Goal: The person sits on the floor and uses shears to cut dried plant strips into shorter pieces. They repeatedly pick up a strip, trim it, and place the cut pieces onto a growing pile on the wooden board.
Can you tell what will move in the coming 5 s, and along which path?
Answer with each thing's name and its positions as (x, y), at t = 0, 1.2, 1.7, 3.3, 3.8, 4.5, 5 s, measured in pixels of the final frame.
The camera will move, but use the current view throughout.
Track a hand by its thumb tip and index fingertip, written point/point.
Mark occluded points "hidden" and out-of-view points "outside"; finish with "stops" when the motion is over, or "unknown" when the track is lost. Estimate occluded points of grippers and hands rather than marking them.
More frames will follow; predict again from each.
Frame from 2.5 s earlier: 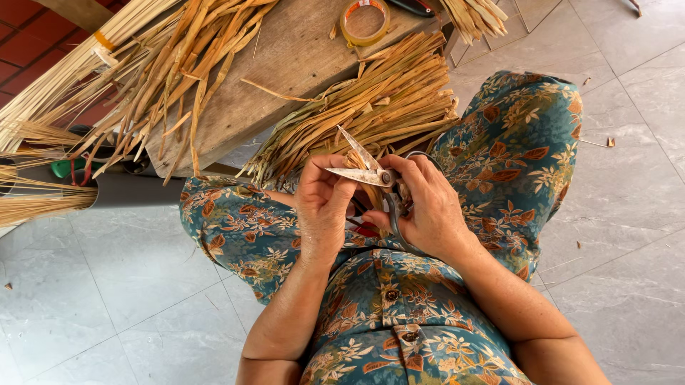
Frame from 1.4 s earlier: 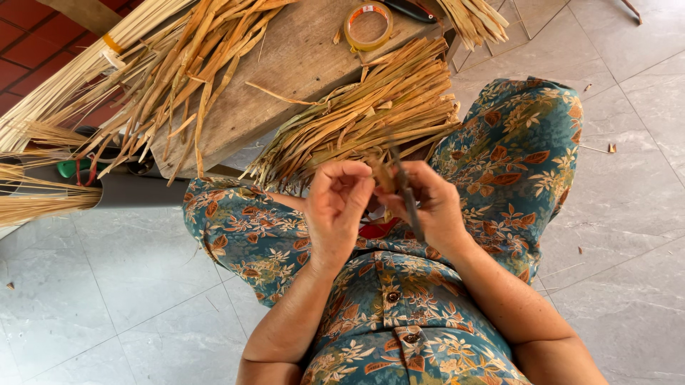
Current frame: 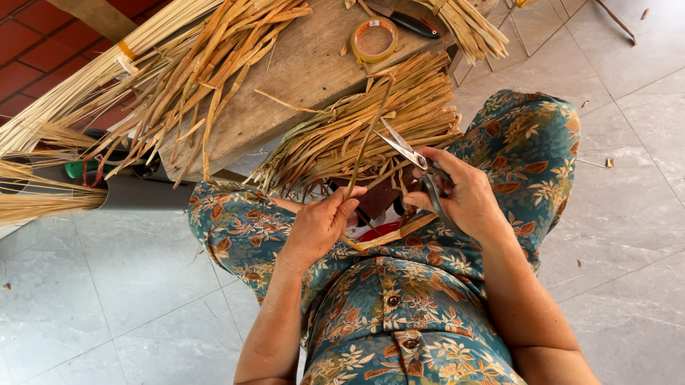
large metal shears: (422, 164) (367, 198) (408, 171) (454, 154) (516, 136) (492, 139) (453, 139)
dried plant strip: (347, 203) (242, 194) (236, 178) hidden hidden hidden hidden
dried plant strip: hidden hidden hidden hidden (413, 193) (393, 170) (392, 188)
left hand: (357, 201)/(363, 187) (240, 187)/(261, 172) (321, 177)/(330, 176) outside (413, 181)/(417, 174) (393, 181)/(389, 169) (388, 200)/(385, 186)
right hand: (406, 199)/(421, 152) (375, 224)/(370, 200) (400, 190)/(403, 173) (438, 151)/(440, 149) (481, 149)/(496, 131) (462, 150)/(476, 132) (414, 163)/(427, 128)

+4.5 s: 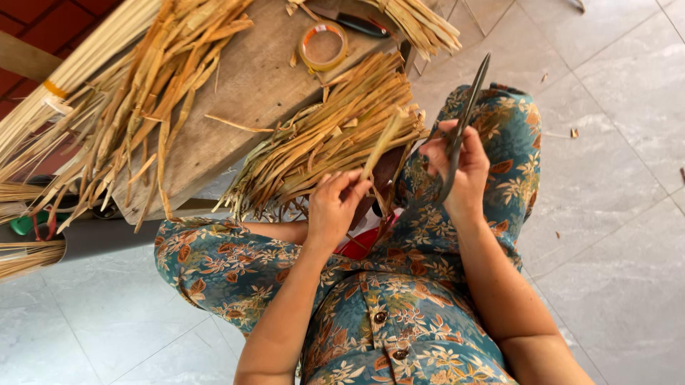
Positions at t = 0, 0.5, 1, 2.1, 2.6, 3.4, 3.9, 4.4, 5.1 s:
large metal shears: (459, 130) (419, 141) (401, 149) (375, 189) (384, 189) (606, 109) (459, 127) (425, 153) (375, 192)
dried plant strip: (366, 173) (357, 209) (351, 212) (343, 239) (350, 237) (420, 227) (296, 222) (330, 220) (235, 217)
left hand: (368, 184)/(362, 172) (365, 209)/(359, 195) (368, 196)/(365, 187) (347, 187)/(350, 185) (352, 188)/(352, 185) (311, 176)/(326, 161) (321, 200)/(323, 177) (340, 220)/(336, 204) (250, 205)/(256, 183)
right hand: (432, 144)/(443, 125) (384, 170)/(391, 132) (369, 173)/(381, 141) (362, 243)/(371, 174) (368, 222)/(377, 178) (553, 142)/(553, 121) (436, 162)/(461, 115) (410, 192)/(421, 145) (370, 204)/(363, 192)

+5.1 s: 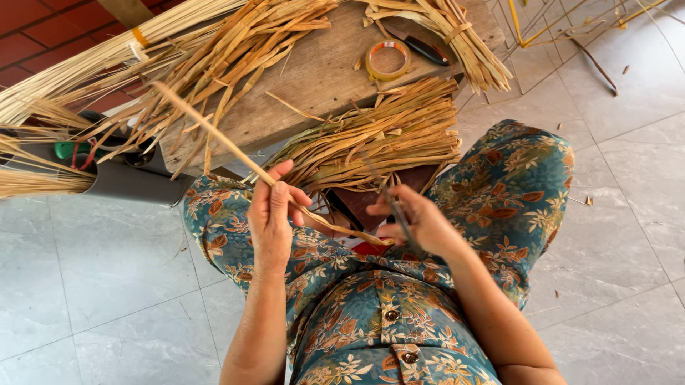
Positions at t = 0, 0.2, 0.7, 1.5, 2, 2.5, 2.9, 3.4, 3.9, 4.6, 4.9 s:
large metal shears: (393, 205) (365, 224) (399, 184) (480, 174) (481, 171) (486, 163) (460, 176) (406, 194) (397, 199) (403, 204) (440, 196)
dried plant strip: (273, 184) (220, 183) (251, 176) (188, 66) stops
dried plant strip: hidden hidden hidden hidden (370, 153) (379, 189) (387, 216) (378, 208) (384, 214) (386, 207) (414, 202)
left hand: (280, 184)/(289, 166) (226, 182)/(238, 163) (331, 190)/(338, 182) (377, 162)/(374, 160) (380, 169)/(374, 166) (368, 193)/(375, 187) (376, 213)/(376, 197) (372, 199)/(371, 185) (377, 201)/(373, 196) (385, 199)/(382, 195) (401, 218)/(402, 207)
right hand: (386, 216)/(382, 203) (359, 242)/(360, 226) (390, 207)/(395, 186) (458, 179)/(465, 173) (459, 174)/(463, 168) (450, 180)/(468, 158) (416, 194)/(434, 163) (382, 238)/(406, 179) (372, 244)/(402, 180) (381, 233)/(399, 194) (414, 206)/(424, 192)

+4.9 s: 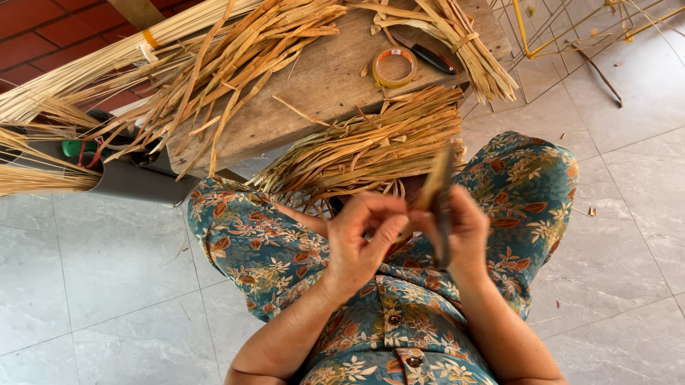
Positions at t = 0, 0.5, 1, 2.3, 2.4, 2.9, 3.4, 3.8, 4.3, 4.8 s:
large metal shears: (443, 203) (586, 184) (449, 186) (495, 176) (492, 178) (497, 169) (498, 175) (504, 176) (505, 172) (501, 151)
dried plant strip: (417, 209) (429, 216) (344, 219) (404, 220) (405, 219) (323, 118) hidden hidden hidden hidden
dried plant strip: hidden hidden hidden hidden hidden hidden hidden (425, 206) (420, 188) (411, 195)
left hand: (404, 224)/(404, 213) (325, 177)/(340, 162) (348, 214)/(357, 201) (291, 195)/(269, 175) (312, 198)/(304, 173) (313, 140)/(310, 135) (318, 63)/(319, 61) (418, 219)/(414, 208) (422, 190)/(419, 187) (401, 210)/(398, 197)
right hand: (416, 213)/(427, 198) (531, 199)/(539, 179) (426, 217)/(449, 177) (463, 180)/(469, 180) (460, 181)/(466, 181) (473, 171)/(476, 166) (478, 175)/(477, 172) (485, 174)/(483, 169) (480, 171)/(482, 163) (455, 162)/(476, 142)

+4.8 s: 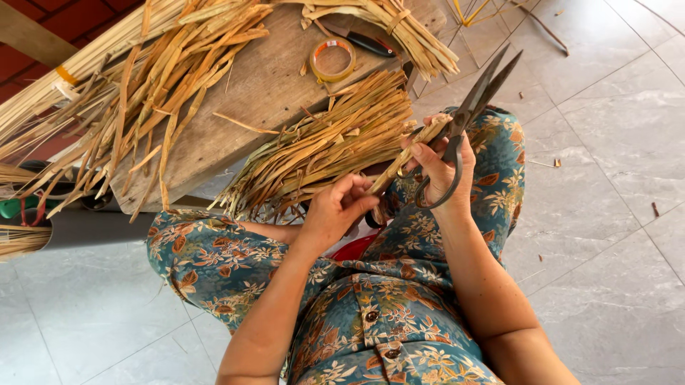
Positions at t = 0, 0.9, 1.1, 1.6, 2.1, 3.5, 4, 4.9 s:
large metal shears: (458, 125) (441, 148) (436, 152) (399, 187) (396, 201) (395, 194) (551, 158) (398, 168)
dried plant strip: (380, 184) (377, 181) (371, 202) (336, 206) (341, 206) (378, 203) (422, 201) (331, 205)
left hand: (374, 200)/(369, 188) (370, 195)/(364, 179) (369, 199)/(371, 192) (338, 187)/(338, 179) (342, 198)/(340, 190) (355, 194)/(350, 187) (308, 175)/(322, 164) (336, 213)/(338, 201)
right hand: (416, 144)/(433, 120) (387, 183)/(404, 143) (385, 184)/(403, 145) (387, 233)/(391, 174) (391, 240)/(393, 191) (374, 209)/(383, 180) (510, 196)/(511, 169) (389, 211)/(400, 161)

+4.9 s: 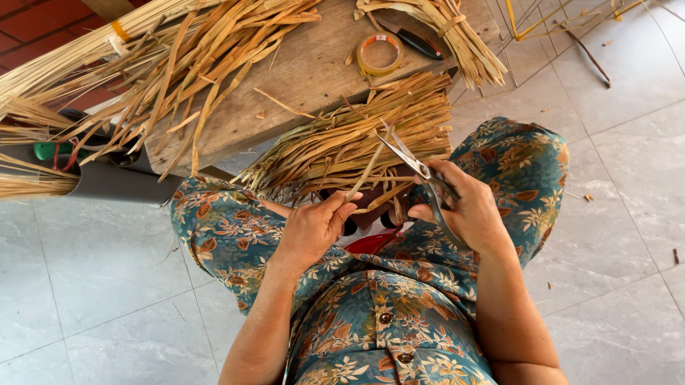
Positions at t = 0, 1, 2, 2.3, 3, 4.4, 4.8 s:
large metal shears: (424, 171) (381, 189) (460, 143) (476, 146) (487, 146) (392, 194) (394, 200)
dried plant strip: (351, 198) (227, 199) hidden hidden hidden hidden hidden
dried plant strip: hidden hidden hidden hidden (382, 165) (369, 210) (375, 210)
left hand: (354, 206)/(358, 195) (139, 198)/(145, 174) unknown
right hand: (408, 212)/(427, 164) (380, 210)/(386, 187) (437, 154)/(452, 141) (452, 150)/(466, 141) (460, 149)/(472, 141) (369, 243)/(386, 178) (371, 241)/(387, 188)

